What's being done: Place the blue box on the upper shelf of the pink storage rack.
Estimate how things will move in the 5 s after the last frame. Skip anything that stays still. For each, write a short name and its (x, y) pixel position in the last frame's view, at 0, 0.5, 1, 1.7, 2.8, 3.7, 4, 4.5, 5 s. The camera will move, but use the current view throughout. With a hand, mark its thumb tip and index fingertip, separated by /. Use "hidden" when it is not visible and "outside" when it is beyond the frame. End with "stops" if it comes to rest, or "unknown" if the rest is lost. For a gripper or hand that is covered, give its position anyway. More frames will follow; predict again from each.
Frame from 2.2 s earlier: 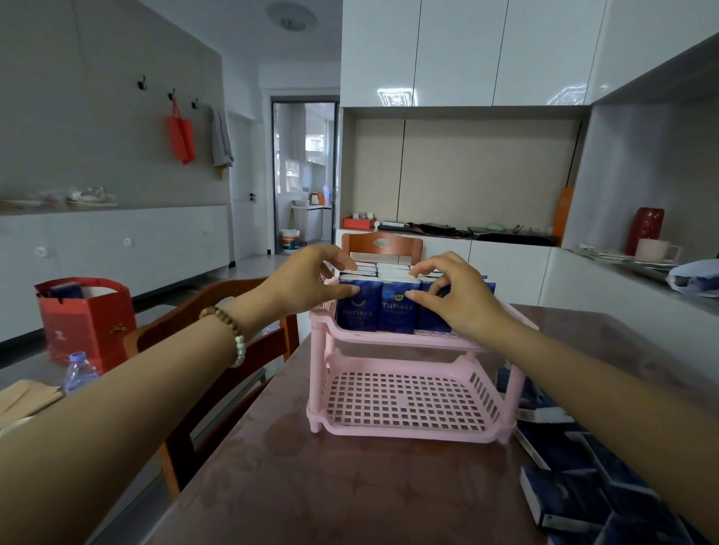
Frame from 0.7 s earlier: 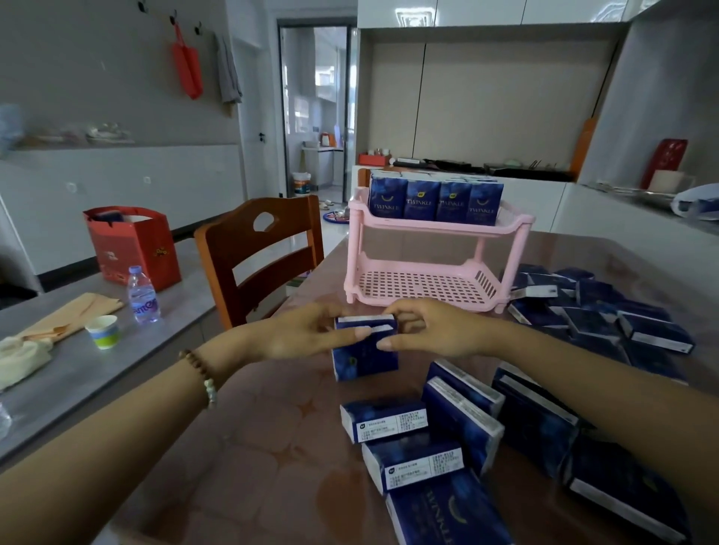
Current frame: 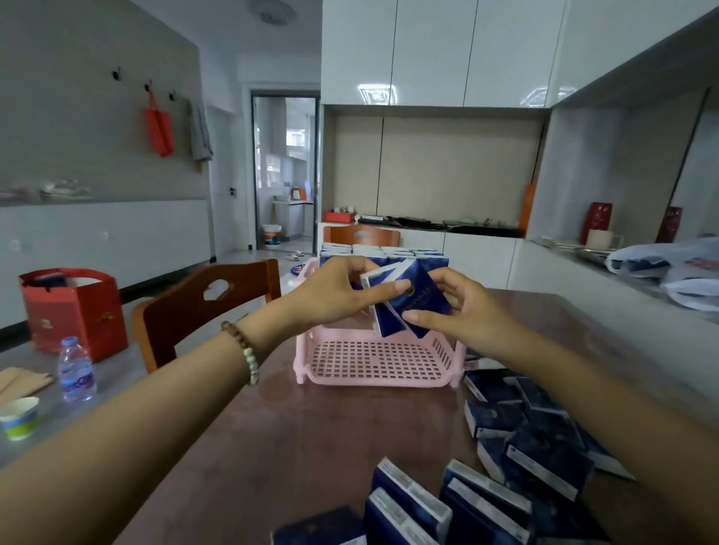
blue Twinkle tissue pack: (383, 303) (410, 274) (420, 264) (404, 280) stops
blue Twinkle tissue pack: (418, 296) (471, 257) (461, 253) (436, 282) stops
blue Twinkle tissue pack: (490, 488) (490, 488) (490, 488) (490, 488) (490, 488) (468, 424) (416, 356) (340, 276) (333, 249)
blue Twinkle tissue pack: (481, 520) (481, 520) (481, 520) (481, 520) (481, 520) (475, 448) (439, 366) (383, 279) (396, 243)
left hand: (407, 283)/(396, 286) (401, 248)/(406, 238) (420, 240)/(424, 227) (406, 260)/(410, 248) (450, 410)/(453, 393) (488, 446)/(455, 422) (436, 363)/(434, 339) (339, 254)/(345, 257) (330, 228)/(329, 218)
right hand: (404, 315)/(407, 282) (454, 260)/(463, 226) (460, 240)/(466, 230) (438, 269)/(438, 256) (499, 398)/(476, 370) (487, 456)/(491, 412) (453, 344)/(445, 329) (390, 257)/(386, 251) (399, 224)/(401, 218)

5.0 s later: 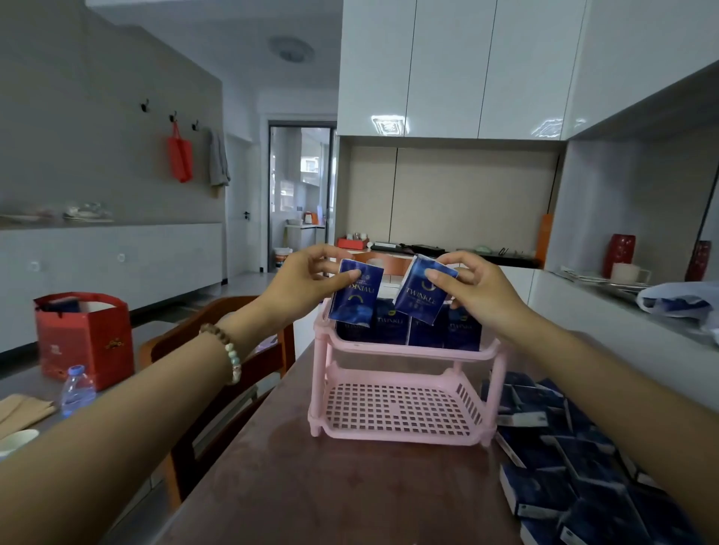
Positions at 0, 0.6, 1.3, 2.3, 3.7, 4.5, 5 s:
blue Twinkle tissue pack: (356, 293) (356, 270) (353, 279) (357, 318) stops
blue Twinkle tissue pack: (425, 289) (384, 308) (428, 290) (394, 322) (400, 328) stops
blue Twinkle tissue pack: outside outside outside outside outside (456, 452) (444, 389)
blue Twinkle tissue pack: outside outside outside outside outside (472, 477) (470, 404)
left hand: (354, 271)/(352, 260) (344, 262)/(354, 272) (354, 264)/(355, 231) (355, 308)/(352, 292) outside/(417, 518) (454, 471)/(456, 436) (457, 373)/(468, 386)
right hand: (429, 269)/(430, 261) (394, 290)/(387, 285) (431, 265)/(426, 259) (392, 306)/(390, 293) outside (499, 498)/(470, 438) (482, 425)/(465, 386)

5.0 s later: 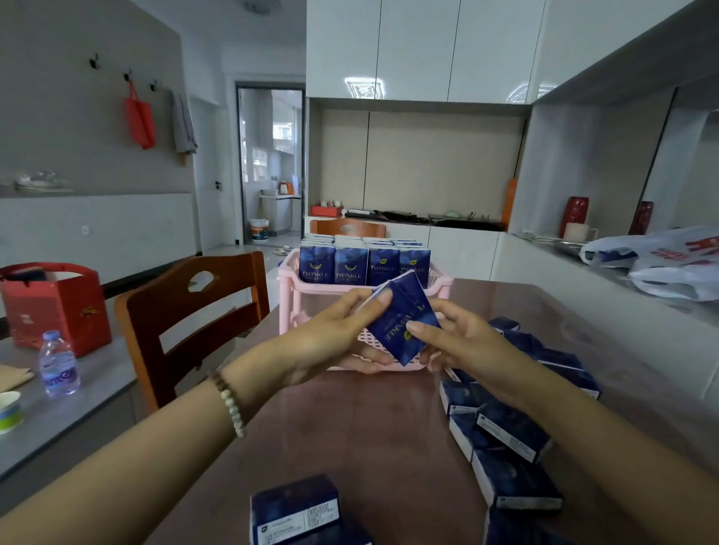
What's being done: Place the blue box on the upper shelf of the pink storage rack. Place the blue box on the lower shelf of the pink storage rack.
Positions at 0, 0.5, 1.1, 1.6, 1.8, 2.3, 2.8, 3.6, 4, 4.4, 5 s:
blue Twinkle tissue pack: (380, 306) (384, 332) (386, 269) (404, 232) (402, 244) (386, 265) stops
blue Twinkle tissue pack: (403, 319) (393, 304) (423, 268) (456, 231) (443, 242) (420, 263) (416, 269) stops
blue Twinkle tissue pack: (515, 427) (515, 427) (515, 427) (515, 427) (515, 427) (515, 427) (515, 427) (515, 427) (509, 426) (504, 416) (418, 361)
blue Twinkle tissue pack: (470, 433) (470, 433) (470, 433) (470, 433) (470, 433) (470, 433) (470, 433) (470, 433) (470, 433) (468, 426) (398, 375)
left hand: (389, 291)/(402, 305) (394, 299)/(403, 293) (395, 252)/(395, 246) (406, 215)/(404, 205) (403, 232)/(394, 221) (390, 256)/(391, 239) (389, 262)/(390, 241) (482, 379)/(467, 374) (500, 430)/(476, 437) (484, 445)/(481, 416) (423, 365)/(424, 348)
right hand: (407, 329)/(400, 306) (414, 292)/(405, 276) (429, 259)/(422, 249) (458, 223)/(460, 211) (447, 232)/(450, 219) (421, 254)/(425, 239) (420, 264)/(414, 241) (515, 364)/(506, 356) (513, 432)/(513, 414) (508, 422)/(504, 403) (419, 383)/(419, 345)

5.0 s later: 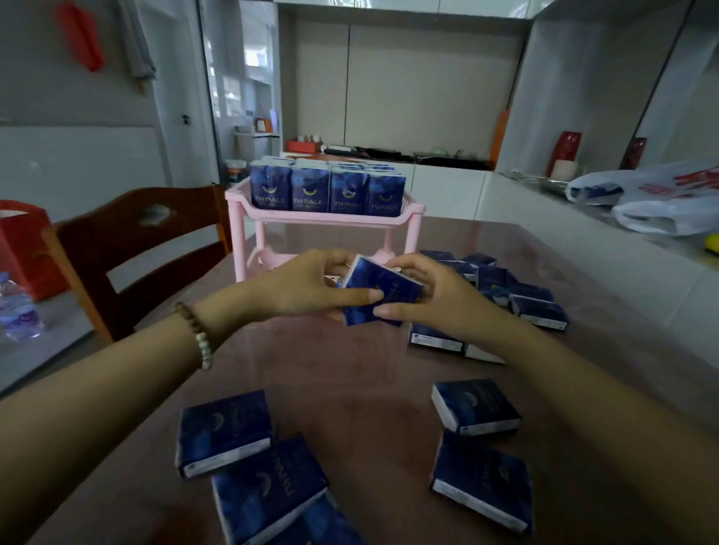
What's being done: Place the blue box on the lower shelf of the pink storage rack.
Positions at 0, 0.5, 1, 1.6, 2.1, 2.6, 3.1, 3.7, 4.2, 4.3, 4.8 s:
blue Twinkle tissue pack: (380, 291) (322, 345) (322, 295) (289, 264) (286, 264) stops
blue Twinkle tissue pack: (357, 306) (319, 318) (327, 273) (290, 246) stops
blue Twinkle tissue pack: (225, 432) (225, 432) (225, 432) (225, 432) (225, 432) (225, 432) (225, 432) (243, 429) (259, 396) (266, 369) (271, 331)
blue Twinkle tissue pack: (270, 489) (270, 489) (270, 489) (270, 489) (270, 489) (270, 489) (270, 489) (271, 481) (274, 426) (283, 396) (292, 353)
blue Twinkle tissue pack: (318, 527) (318, 527) (318, 527) (318, 527) (318, 527) (318, 527) (318, 527) (318, 527) (308, 482) (310, 444) (316, 387)
left hand: (381, 293)/(385, 276) (297, 348)/(302, 320) (263, 285)/(250, 276) (262, 288)/(254, 268) (260, 289)/(252, 268) (262, 290)/(253, 268) (237, 303)/(223, 287) (248, 526)/(267, 384) (281, 443)/(272, 363) (282, 403)/(275, 343) (264, 321)/(272, 317)
right hand: (377, 312)/(380, 273) (325, 357)/(321, 317) (324, 302)/(323, 274) (288, 269)/(292, 250) (285, 271)/(290, 250) (289, 271)/(300, 241) (296, 333)/(291, 296) (295, 534)/(267, 440) (303, 524)/(273, 436) (306, 473)/(280, 406) (303, 346)/(303, 331)

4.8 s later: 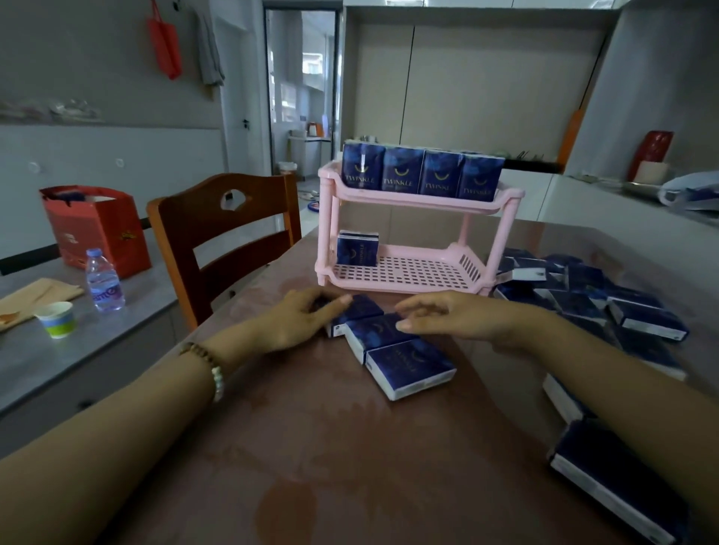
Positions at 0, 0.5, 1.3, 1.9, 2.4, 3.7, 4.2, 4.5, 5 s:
blue Twinkle tissue pack: (353, 312) (349, 305) (380, 255) (366, 243) (359, 243) stops
blue Twinkle tissue pack: (380, 335) (384, 316) (382, 278) (367, 260) (358, 261) (354, 255) stops
blue Twinkle tissue pack: (410, 367) (410, 367) (410, 367) (410, 367) (410, 367) (474, 407) (474, 378) (424, 357) (395, 305)
blue Twinkle tissue pack: (618, 481) (618, 481) (618, 481) hidden hidden (592, 466) (517, 399) (461, 349) (399, 330)
left hand: (351, 300)/(355, 298) (339, 291)/(356, 278) (320, 240)/(299, 220) (335, 266)/(327, 259) (334, 265)/(325, 258) (494, 410)/(466, 405) (491, 322)/(517, 358) (455, 322)/(469, 328) (383, 324)/(385, 303)
right hand: (396, 327)/(388, 314) (398, 313)/(405, 296) (389, 281)/(389, 255) (371, 263)/(376, 240) (364, 266)/(375, 238) (644, 509)/(609, 448) (542, 405)/(537, 343) (458, 324)/(485, 307) (403, 342)/(402, 309)

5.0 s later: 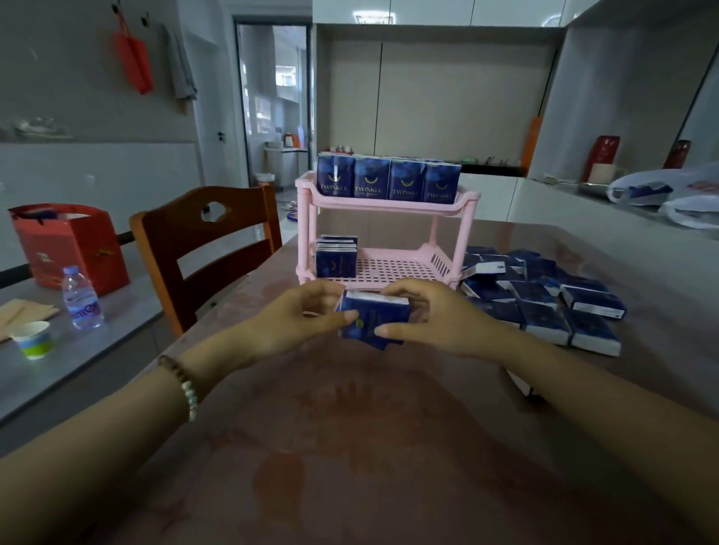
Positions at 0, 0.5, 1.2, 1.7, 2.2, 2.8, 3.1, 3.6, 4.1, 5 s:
blue Twinkle tissue pack: (368, 297) (363, 305) (350, 243) (336, 251) (333, 253) (336, 258) stops
blue Twinkle tissue pack: (374, 320) (362, 331) (349, 262) (340, 269) stops
blue Twinkle tissue pack: (519, 381) (519, 381) (519, 381) (519, 381) (519, 381) (519, 381) (519, 381) (544, 372) (552, 332) (555, 325)
blue Twinkle tissue pack: (492, 313) (492, 313) (492, 313) (492, 313) (492, 313) (492, 313) (492, 313) (497, 316) (502, 333) (502, 360)
left hand: (358, 314)/(360, 296) (343, 326)/(357, 305) (320, 283)/(299, 244) (323, 288)/(299, 241) (325, 291)/(300, 244) (404, 299)/(379, 257) (495, 319)/(473, 287) (493, 313)/(471, 307) (497, 320)/(499, 312) (482, 335)/(496, 330)
right hand: (377, 330)/(375, 301) (371, 337)/(370, 309) (357, 264)/(362, 246) (344, 272)/(354, 250) (345, 274)/(353, 248) (480, 290)/(473, 274) (570, 323)/(560, 310) (566, 378)/(542, 349) (561, 331)/(567, 314) (569, 322)/(564, 302)

